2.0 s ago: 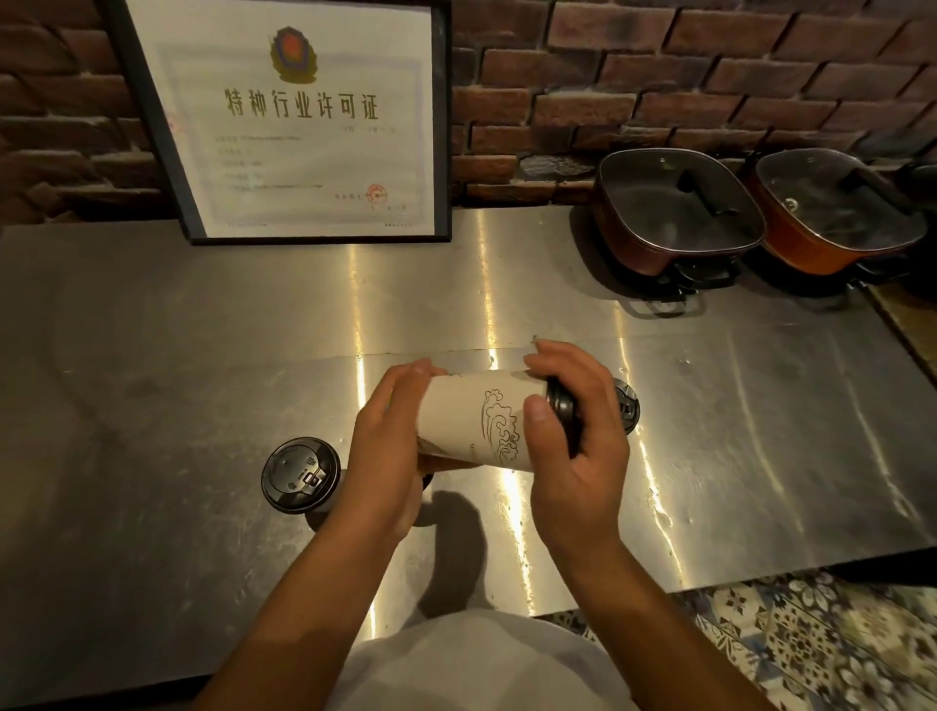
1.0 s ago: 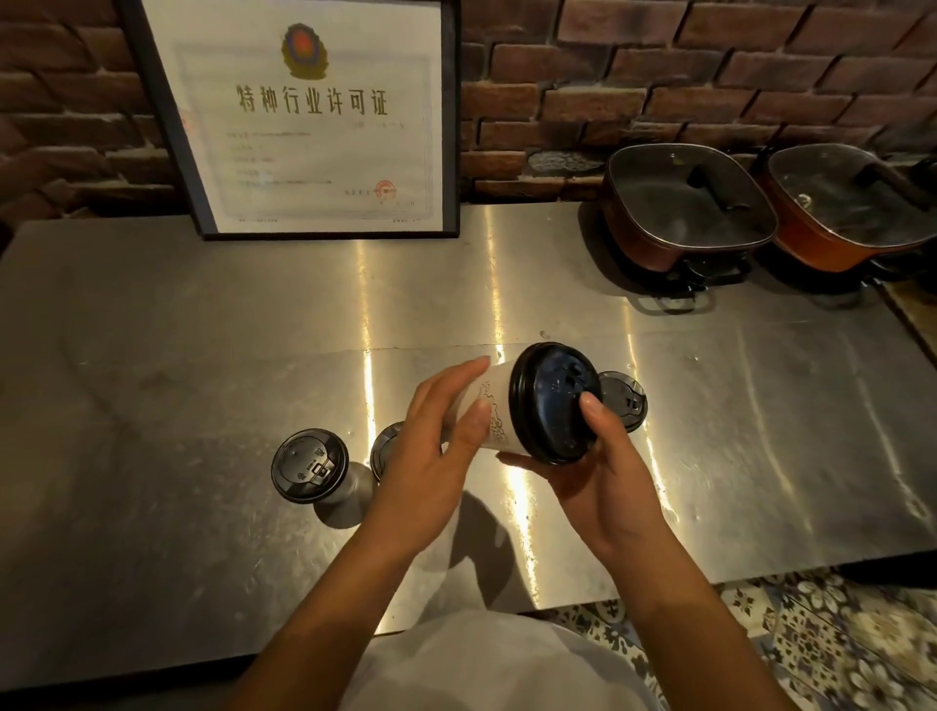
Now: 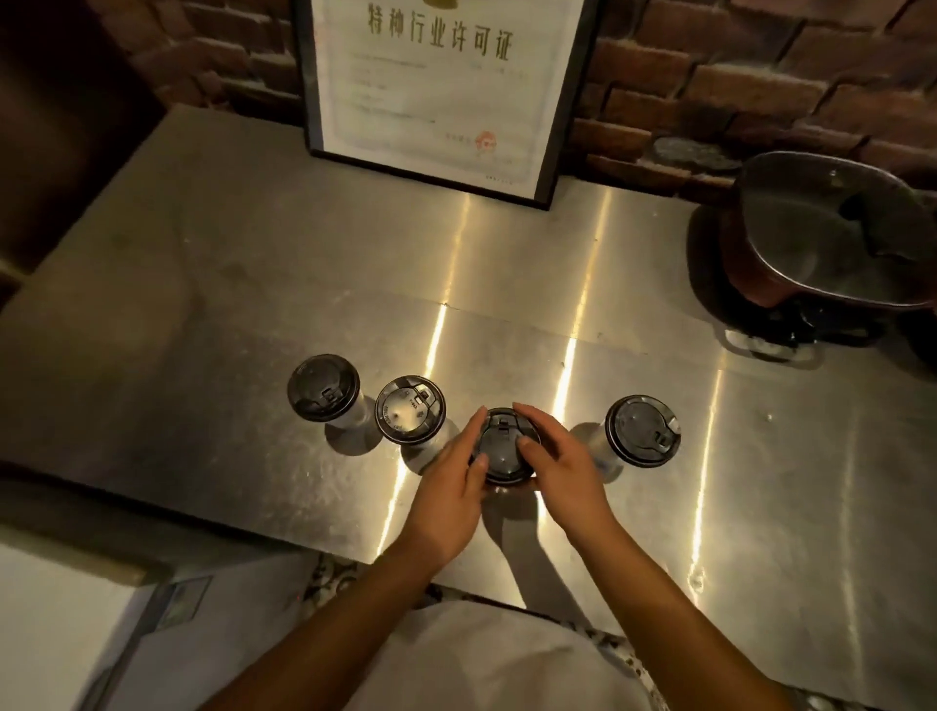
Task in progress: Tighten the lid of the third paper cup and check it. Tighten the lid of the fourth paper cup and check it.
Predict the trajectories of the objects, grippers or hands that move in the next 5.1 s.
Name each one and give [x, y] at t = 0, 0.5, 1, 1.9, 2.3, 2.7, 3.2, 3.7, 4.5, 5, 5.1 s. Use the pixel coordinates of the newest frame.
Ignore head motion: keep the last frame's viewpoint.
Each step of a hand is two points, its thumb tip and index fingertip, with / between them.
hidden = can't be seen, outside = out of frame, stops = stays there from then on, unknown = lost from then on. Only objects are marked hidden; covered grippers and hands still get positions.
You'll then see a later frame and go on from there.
tall illustrated paper cup with black lid: [505, 449] [480, 426] stops
tall illustrated paper cup with black lid: [635, 435] [635, 435] [635, 435] [635, 435] [645, 434] [640, 481] [630, 483] [621, 486] [659, 481] [677, 501] [637, 500]
left hand: [481, 454]/[484, 406] [463, 428]/[454, 388] [469, 433]/[450, 391] [637, 425]/[632, 392] [626, 433]/[630, 392] [613, 474]/[634, 438] [614, 465]/[626, 438] [608, 470]/[619, 443] [637, 464]/[637, 441] [669, 515]/[651, 442] [634, 522]/[610, 445]
right hand: [523, 439]/[513, 406] [497, 411]/[489, 380] [500, 414]/[495, 380] [660, 424]/[670, 388] [662, 427]/[664, 394] [659, 470]/[653, 446] [644, 441]/[628, 453] [641, 441]/[629, 460] [672, 415]/[655, 426] [739, 433]/[679, 453] [728, 435]/[646, 439]

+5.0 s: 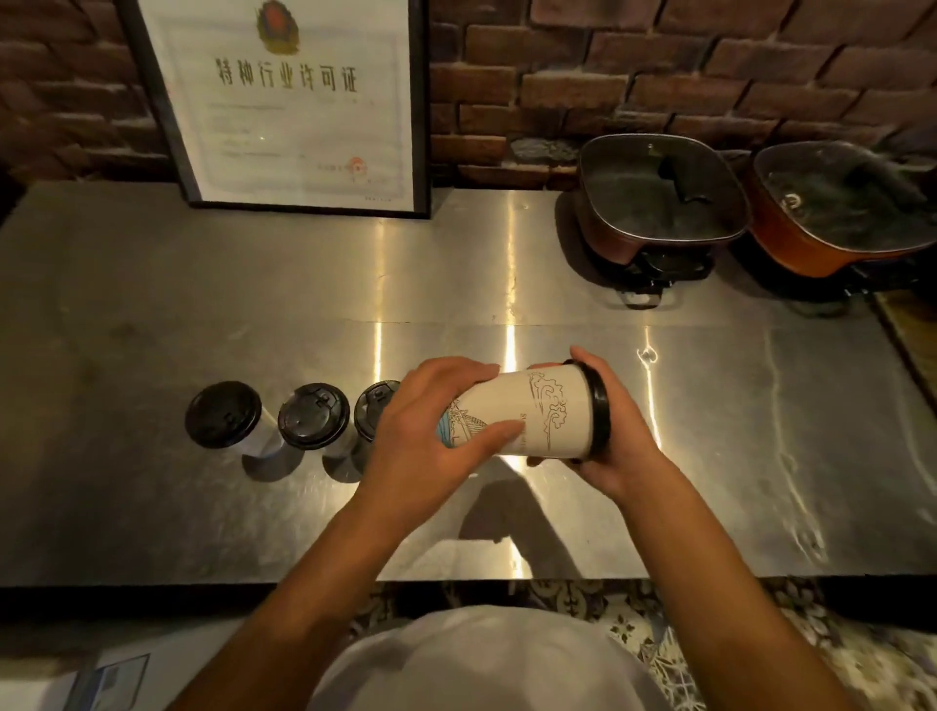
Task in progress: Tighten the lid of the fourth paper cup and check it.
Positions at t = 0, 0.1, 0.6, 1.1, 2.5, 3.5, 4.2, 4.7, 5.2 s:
tall illustrated paper cup with black lid: [524, 412] [493, 416] [414, 424] [436, 443] [430, 447] [452, 446] [450, 451] [467, 459] [439, 446]
left hand: [512, 422]/[493, 367] [480, 433]/[457, 377] [387, 453]/[371, 386] [406, 448]/[383, 389] [370, 399]/[395, 409] [398, 438]/[400, 392] [391, 411]/[411, 408] [414, 445]/[416, 417] [366, 408]/[391, 422]
right hand: [572, 348]/[532, 378] [559, 350]/[504, 374] [458, 371]/[432, 367] [468, 382]/[432, 416] [485, 410]/[464, 376] [523, 404]/[488, 384] [510, 429]/[504, 391] [527, 407]/[482, 416] [498, 407]/[478, 377]

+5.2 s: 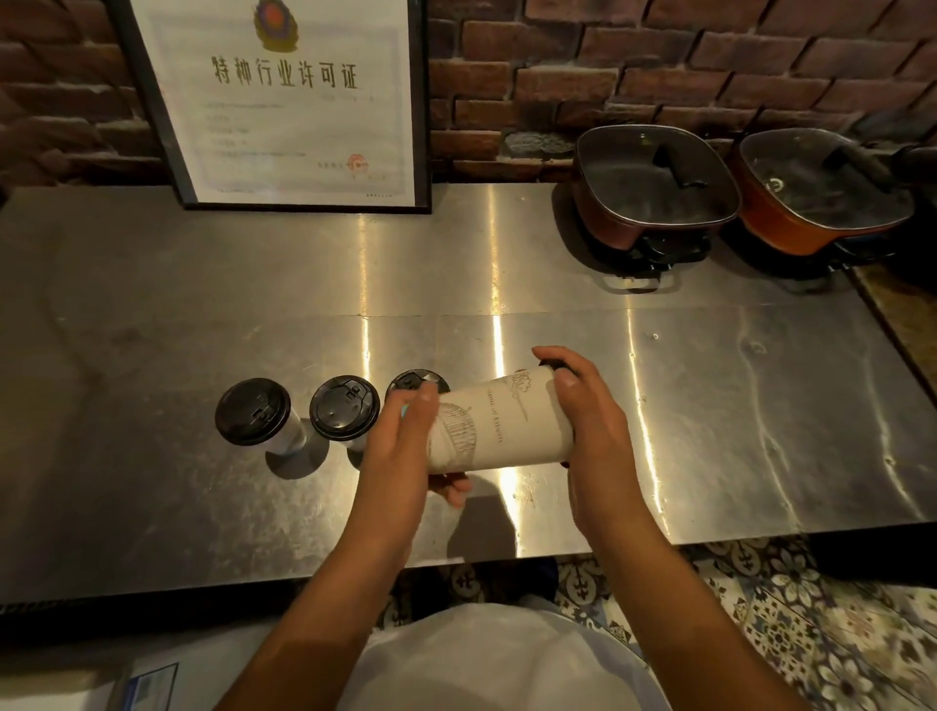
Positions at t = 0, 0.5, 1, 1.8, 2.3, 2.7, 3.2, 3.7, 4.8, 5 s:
tall illustrated paper cup with black lid: [495, 421] [519, 447] [513, 416] [510, 436] [493, 447] [490, 437] [533, 424] [577, 411] [518, 395] [512, 397]
left hand: [430, 386]/[447, 400] [505, 452]/[488, 412] [453, 365]/[472, 374] [474, 388]/[480, 394] [452, 401]/[467, 413] [421, 409]/[429, 393] [457, 392]/[476, 382] [523, 392]/[547, 383] [513, 397]/[499, 360] [505, 399]/[491, 363]
right hand: [563, 374]/[534, 351] [550, 382]/[515, 395] [582, 388]/[569, 352] [561, 392]/[532, 387] [530, 437]/[533, 384] [555, 394]/[526, 387] [602, 385]/[558, 411] [609, 360]/[582, 364] [537, 379]/[528, 359] [530, 381]/[520, 363]

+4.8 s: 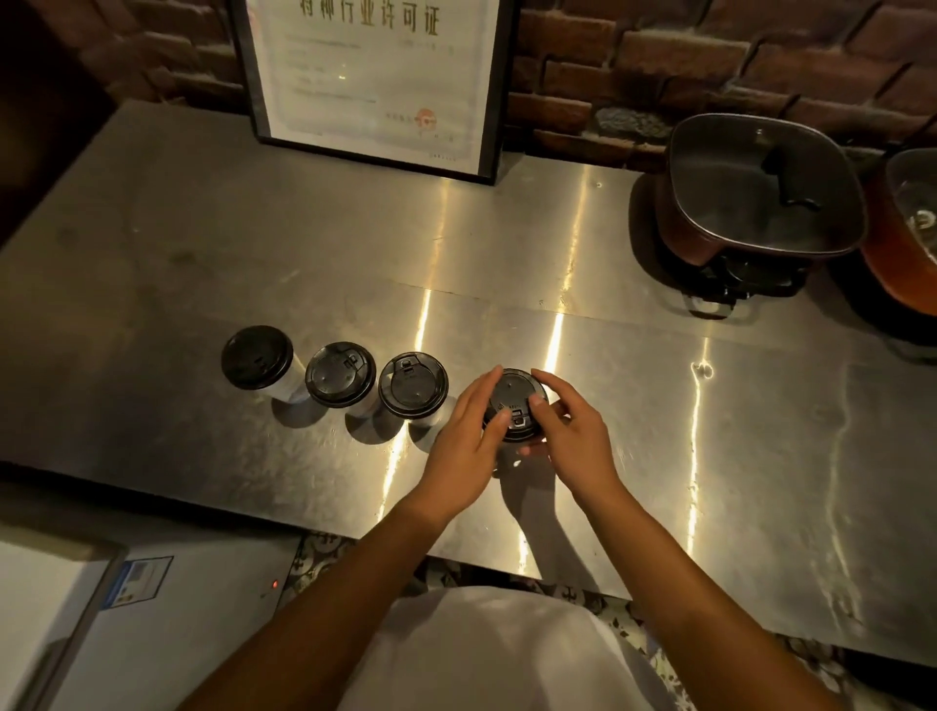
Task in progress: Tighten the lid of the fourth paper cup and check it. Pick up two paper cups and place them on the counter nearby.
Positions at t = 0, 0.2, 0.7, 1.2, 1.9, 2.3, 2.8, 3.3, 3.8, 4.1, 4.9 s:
tall illustrated paper cup with black lid: [414, 390] [414, 390] [414, 390] [414, 390] [414, 390] [414, 390] [432, 381] [424, 412] [279, 505] [71, 659] outside
tall illustrated paper cup with black lid: [512, 408] [508, 407] [505, 417] [499, 415] [493, 416] [493, 416] [495, 416] [538, 408] [394, 454] [188, 575] outside
left hand: [504, 409]/[500, 365] [497, 408]/[494, 366] [497, 420]/[493, 377] [499, 430]/[477, 381] [441, 405]/[419, 338] [440, 408]/[442, 360] [446, 410]/[450, 357] [444, 439]/[421, 371] [284, 535]/[241, 474] [51, 708]/[9, 636] outside
right hand: [537, 396]/[535, 370] [531, 395]/[528, 372] [526, 405]/[525, 381] [529, 402]/[528, 381] [463, 433]/[499, 365] [468, 434]/[503, 372] [468, 436]/[501, 376] [511, 425]/[553, 365] [373, 486]/[394, 397] [169, 611]/[177, 506] outside

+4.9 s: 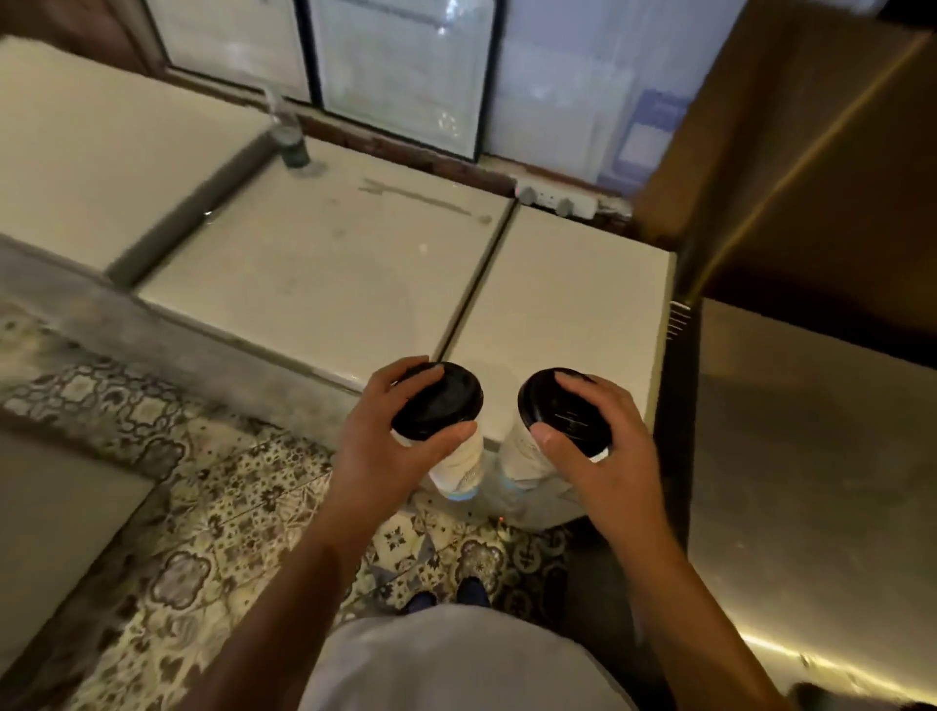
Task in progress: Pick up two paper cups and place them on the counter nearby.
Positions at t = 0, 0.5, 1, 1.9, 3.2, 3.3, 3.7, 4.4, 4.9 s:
tall illustrated paper cup with black lid: [444, 425] [187, 484] outside outside outside outside outside outside outside
tall illustrated paper cup with black lid: [553, 428] [328, 415] outside outside outside outside outside outside outside
left hand: [466, 425]/[442, 364] [206, 475]/[159, 435] outside outside outside outside outside outside outside
right hand: [542, 429]/[555, 378] [309, 425]/[315, 374] outside outside outside outside outside outside outside

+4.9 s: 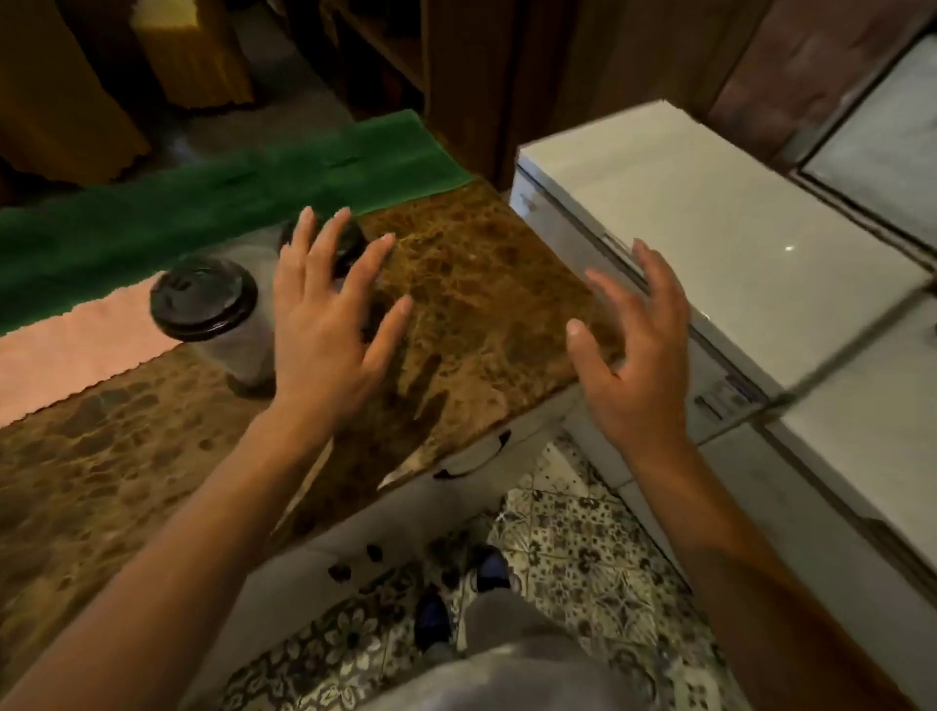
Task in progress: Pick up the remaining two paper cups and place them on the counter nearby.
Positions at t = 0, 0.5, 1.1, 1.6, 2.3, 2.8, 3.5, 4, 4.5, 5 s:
left hand: [405, 290]/[383, 233] [841, 419]/[849, 349] outside outside unknown
right hand: [572, 318]/[585, 273] outside outside unknown

